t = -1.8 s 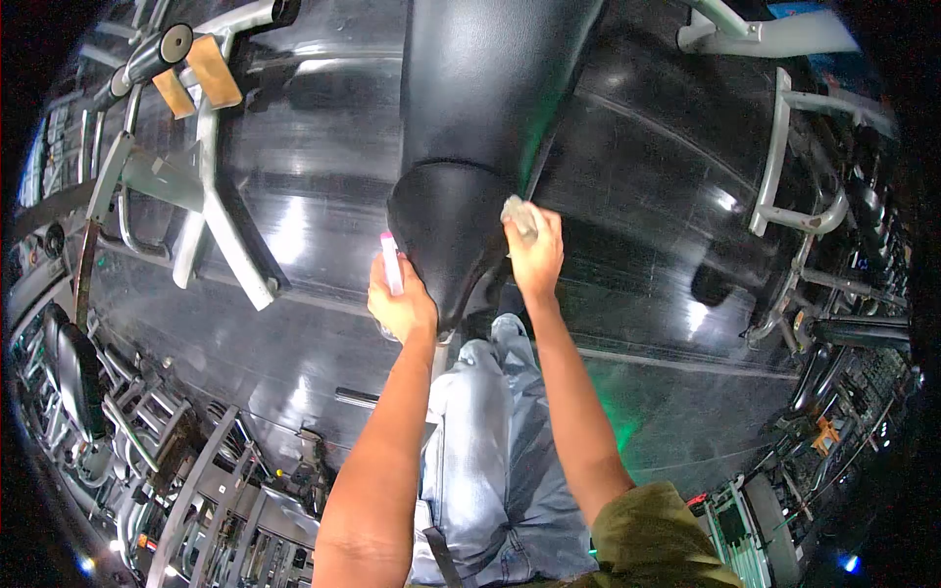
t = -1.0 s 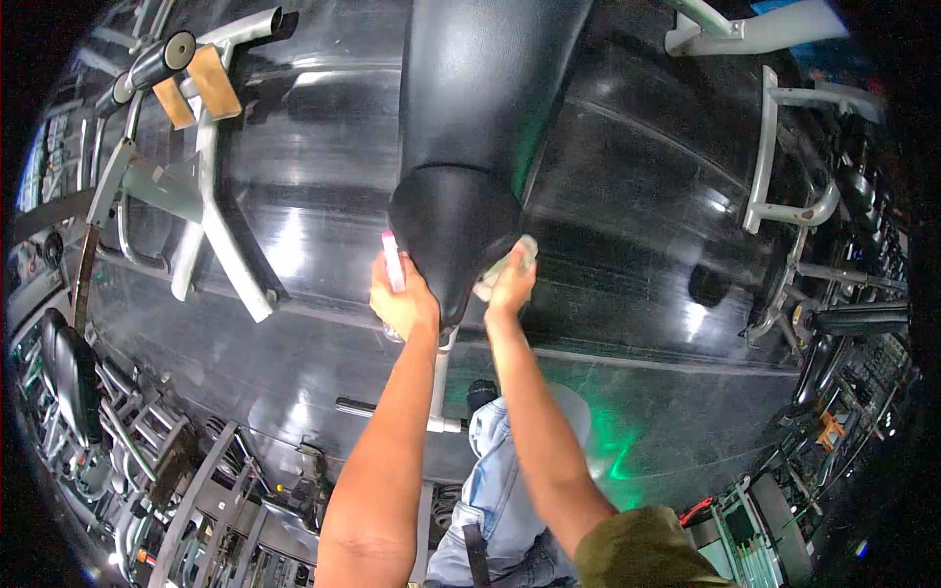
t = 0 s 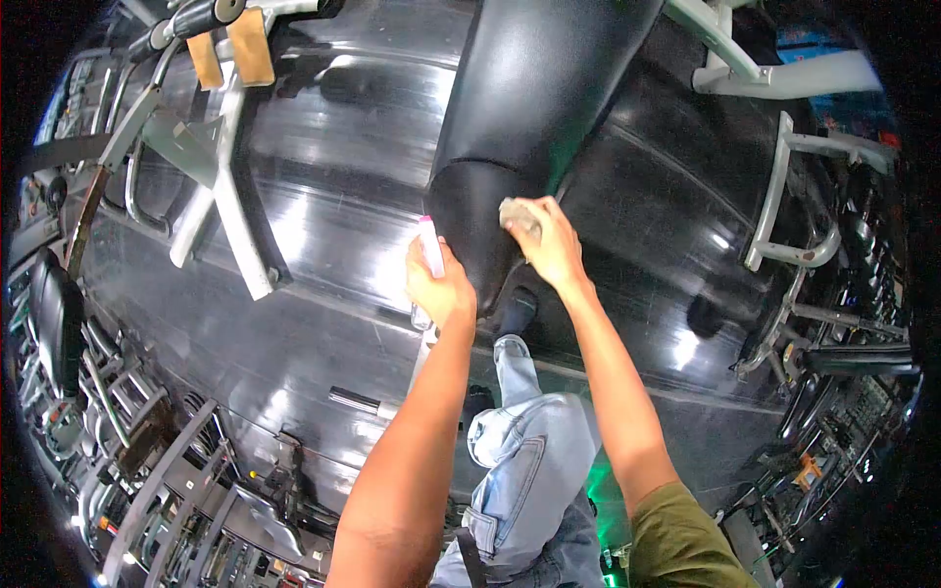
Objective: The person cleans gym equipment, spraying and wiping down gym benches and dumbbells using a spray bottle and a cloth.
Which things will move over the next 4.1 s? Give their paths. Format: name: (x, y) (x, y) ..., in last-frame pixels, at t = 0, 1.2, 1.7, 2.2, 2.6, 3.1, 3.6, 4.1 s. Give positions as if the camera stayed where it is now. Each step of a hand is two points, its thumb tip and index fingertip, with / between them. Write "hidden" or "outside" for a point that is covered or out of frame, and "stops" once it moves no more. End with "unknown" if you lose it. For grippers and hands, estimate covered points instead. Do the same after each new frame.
clear spray bottle with pink nozzle: (432, 256) (416, 270) (414, 270) (417, 281) (396, 310) (380, 347) (382, 371) (378, 389)
gray-beige cleaning cloth: (518, 216) (424, 219) (444, 226) (482, 273) (528, 263) (496, 269) (464, 298) (466, 318)
left hand: (438, 235)/(430, 232) (413, 244)/(396, 249) (411, 245)/(391, 247) (410, 252)/(396, 257) (395, 281)/(383, 275) (388, 324)/(383, 317) (391, 350)/(392, 351) (390, 374)/(388, 371)
right hand: (511, 222)/(519, 201) (433, 218)/(424, 207) (456, 235)/(443, 224) (486, 286)/(462, 262) (518, 248)/(534, 232) (482, 270)/(500, 244) (465, 313)/(456, 283) (476, 345)/(445, 322)

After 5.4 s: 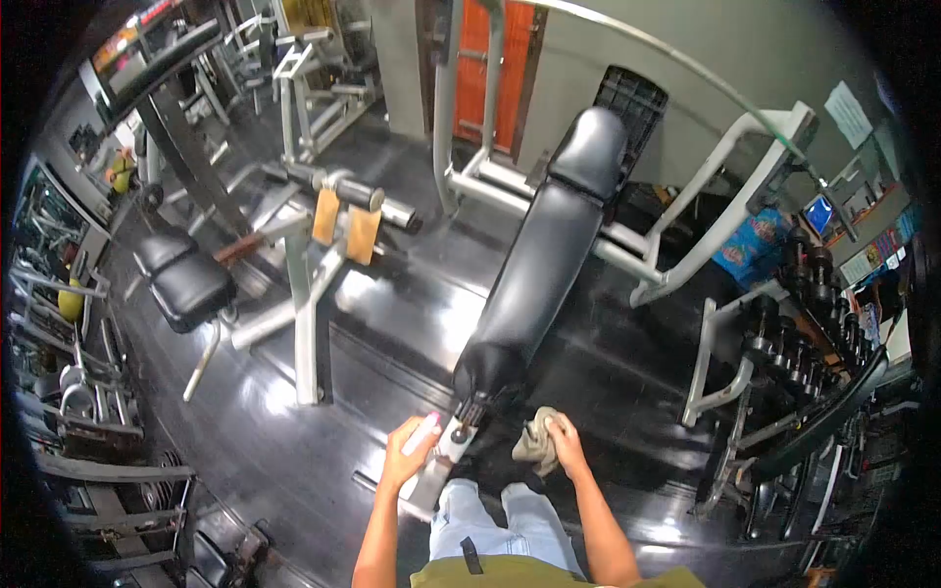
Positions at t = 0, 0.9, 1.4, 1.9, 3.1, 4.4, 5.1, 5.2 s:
clear spray bottle with pink nozzle: (419, 437) (731, 386) (771, 291) (791, 261) (802, 276) (813, 299) stops
gray-beige cleaning cloth: (535, 441) (739, 400) (787, 338) (804, 306) (810, 272) (803, 271) stops
left hand: (437, 427)/(433, 430) (746, 376)/(734, 381) (781, 291)/(773, 294) (799, 262)/(793, 264) (806, 276)/(802, 277) (815, 292)/(812, 299) stops
right hand: (548, 418)/(546, 414) (754, 375)/(746, 370) (796, 321)/(791, 316) (810, 291)/(808, 290) (808, 270)/(810, 264) (803, 276)/(802, 266) (791, 277)/(787, 271) (802, 279)/(799, 270)

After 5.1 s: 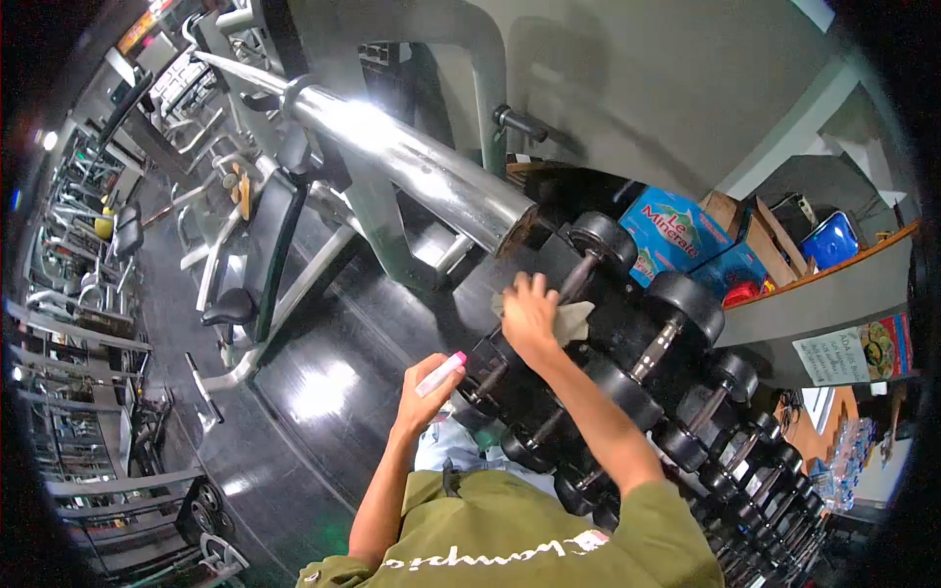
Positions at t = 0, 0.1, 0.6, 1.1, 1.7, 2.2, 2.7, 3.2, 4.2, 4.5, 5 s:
clear spray bottle with pink nozzle: (437, 378) (437, 373) (456, 363) (459, 371) (442, 374) (429, 379) (435, 374) (439, 365) (514, 297) stops
gray-beige cleaning cloth: (566, 319) (523, 314) (541, 357) (542, 365) (507, 336) (496, 327) (513, 349) (522, 354) (589, 368) (589, 371) (542, 292)
left hand: (460, 367)/(456, 374) (461, 364)/(458, 369) (481, 360)/(474, 363) (484, 369)/(478, 373) (466, 369)/(462, 375) (452, 369)/(449, 378) (457, 367)/(455, 374) (458, 359)/(459, 364) (526, 286)/(520, 281) (523, 288)/(524, 286) (522, 286)/(515, 285)
right hand: (512, 312)/(512, 297) (524, 324)/(524, 303) (571, 350)/(576, 356) (571, 351)/(568, 351) (539, 336)/(529, 318) (532, 315)/(515, 301) (533, 340)/(529, 337) (554, 344)/(544, 328) (570, 315)/(576, 310) (572, 316)/(575, 313) (547, 297)/(547, 287)

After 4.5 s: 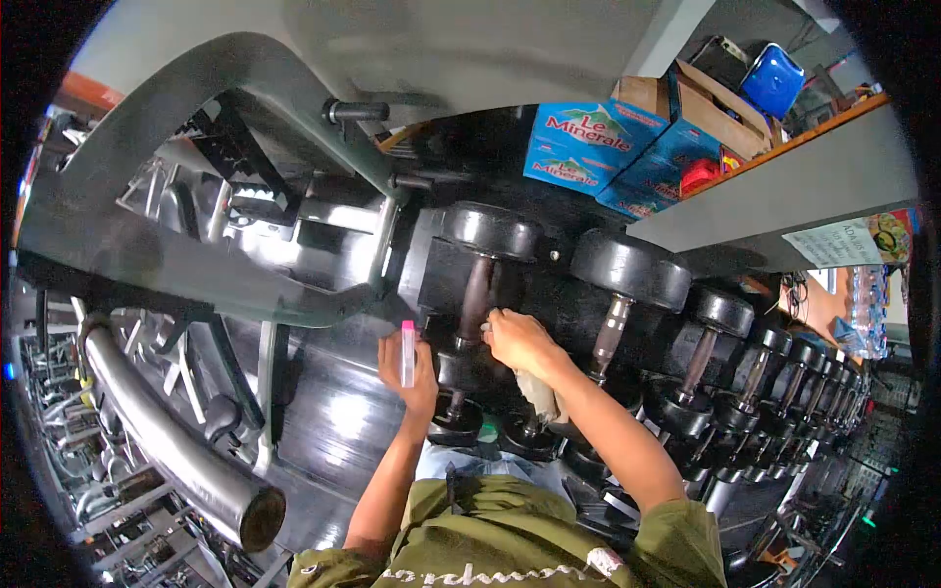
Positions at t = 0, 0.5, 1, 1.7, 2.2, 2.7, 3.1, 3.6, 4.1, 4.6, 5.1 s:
clear spray bottle with pink nozzle: (407, 357) (405, 361) (405, 360) (407, 342) (427, 317) (423, 316) (426, 313) (420, 315) (411, 326) (425, 316) (446, 294)
gray-beige cleaning cloth: (537, 387) (441, 332) (448, 342) (477, 351) (480, 310) (486, 320) (501, 300) (482, 329) (510, 319) (465, 324) (536, 317)
left hand: (417, 340)/(416, 336) (414, 337)/(409, 336) (413, 336)/(410, 338) (423, 323)/(412, 318) (444, 298)/(435, 289) (437, 295)/(429, 289) (442, 295)/(434, 288) (433, 296)/(428, 291) (424, 303)/(419, 303) (440, 300)/(431, 294) (477, 281)/(458, 278)
right hand: (491, 332)/(497, 322) (448, 336)/(444, 321) (450, 347)/(453, 335) (480, 361)/(468, 346) (484, 322)/(465, 307) (502, 331)/(477, 310) (497, 270)/(509, 261) (481, 336)/(478, 309) (455, 321)/(453, 317) (474, 332)/(471, 312) (535, 322)/(548, 286)

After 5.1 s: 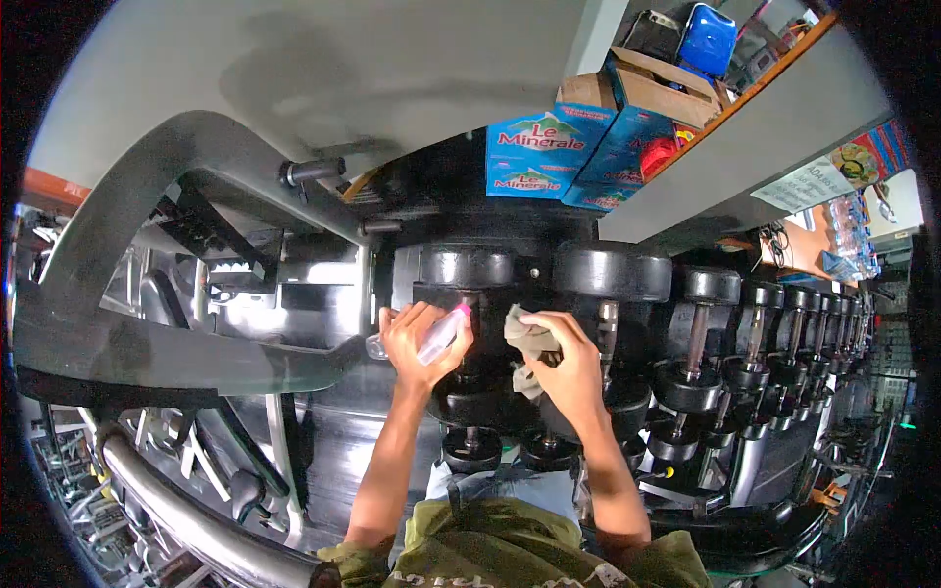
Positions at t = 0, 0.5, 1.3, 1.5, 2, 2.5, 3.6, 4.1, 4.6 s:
clear spray bottle with pink nozzle: (438, 338) (429, 370) (429, 372) (424, 373) (416, 375) (414, 374) (399, 347) (418, 363) (414, 371)
gray-beige cleaning cloth: (529, 341) (482, 308) (501, 313) (477, 313) (420, 309) (444, 306) (519, 282) (521, 285) (511, 265)
left hand: (465, 319)/(446, 320) (446, 345)/(437, 350) (441, 350)/(436, 351) (437, 351)/(432, 351) (427, 349)/(420, 350) (423, 348)/(419, 350) (415, 319)/(411, 321) (431, 335)/(424, 338) (429, 340)/(419, 338)
right hand: (530, 346)/(534, 309) (491, 313)/(480, 300) (497, 312)/(506, 292) (482, 320)/(470, 294) (429, 306)/(431, 298) (452, 313)/(454, 308) (528, 268)/(535, 260) (526, 270)/(527, 267) (507, 269)/(526, 247)

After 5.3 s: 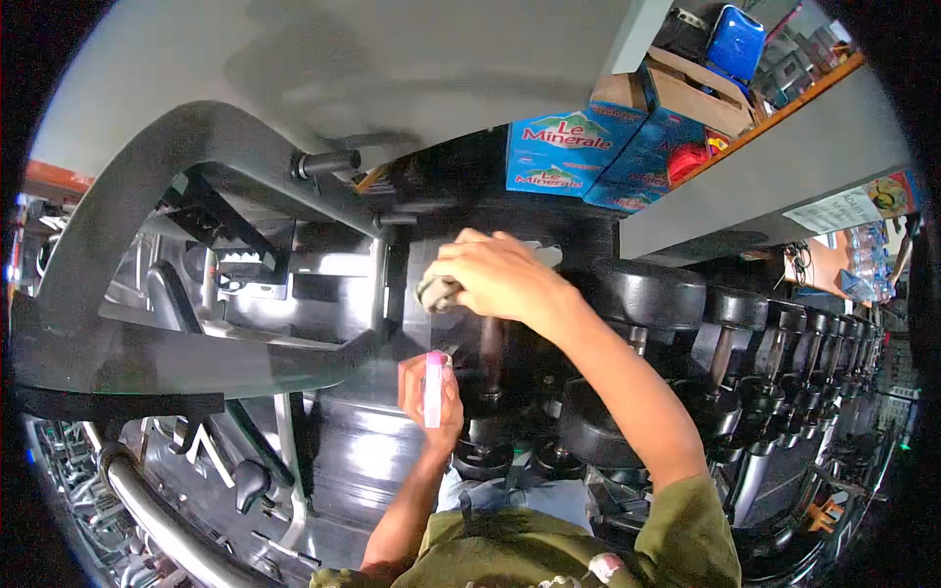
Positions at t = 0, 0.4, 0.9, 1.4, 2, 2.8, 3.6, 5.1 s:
clear spray bottle with pink nozzle: (432, 391) (434, 390) (432, 391) (433, 379) (446, 345) (447, 347) (514, 443) (512, 478)
gray-beige cleaning cloth: (440, 291) (525, 265) (467, 273) (531, 263) (505, 253) (462, 242) (708, 352) (596, 394)
left hand: (445, 361)/(437, 358) (447, 360)/(437, 358) (447, 362)/(436, 360) (446, 350)/(436, 350) (461, 312)/(444, 313) (467, 324)/(446, 321) (558, 435)/(529, 425) (488, 408)/(508, 422)
right hand: (458, 294)/(445, 278) (449, 286)/(440, 272) (474, 268)/(458, 250) (517, 251)/(516, 228) (472, 244)/(455, 231) (465, 249)/(451, 234) (707, 378)/(706, 336) (539, 409)/(537, 402)

